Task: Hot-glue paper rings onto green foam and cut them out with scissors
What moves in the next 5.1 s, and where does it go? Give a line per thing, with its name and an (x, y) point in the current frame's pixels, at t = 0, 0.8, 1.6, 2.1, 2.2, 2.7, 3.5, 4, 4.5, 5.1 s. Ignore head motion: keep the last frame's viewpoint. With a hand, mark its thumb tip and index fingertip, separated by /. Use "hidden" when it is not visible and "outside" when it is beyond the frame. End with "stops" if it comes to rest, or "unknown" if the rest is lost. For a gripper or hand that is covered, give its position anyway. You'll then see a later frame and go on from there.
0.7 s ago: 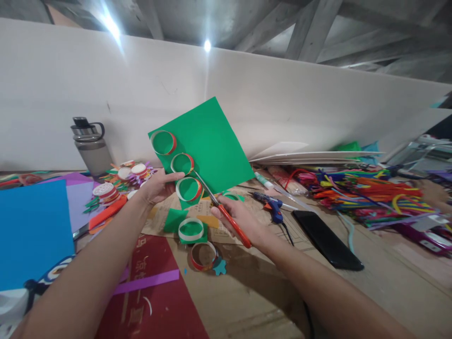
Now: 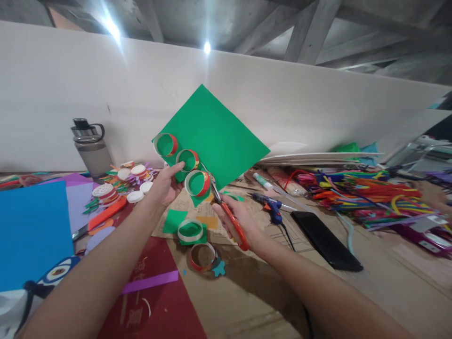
green foam sheet with three paper rings: (208, 143) (210, 147) (210, 153) (210, 154) (211, 154) (209, 158) (196, 158) (188, 155) (196, 158) (212, 162)
left hand: (186, 163)/(187, 158) (190, 166)/(190, 161) (195, 170)/(191, 166) (195, 171)/(191, 166) (196, 171)/(192, 167) (195, 173)/(192, 167) (184, 170)/(178, 159) (178, 167)/(167, 152) (184, 168)/(174, 152) (197, 175)/(193, 168)
right hand: (210, 209)/(215, 212) (213, 205)/(215, 205) (211, 203)/(219, 208) (210, 204)/(220, 208) (210, 204)/(220, 208) (212, 200)/(220, 209) (212, 211)/(215, 209) (217, 207)/(227, 215) (216, 205)/(225, 213) (215, 202)/(224, 208)

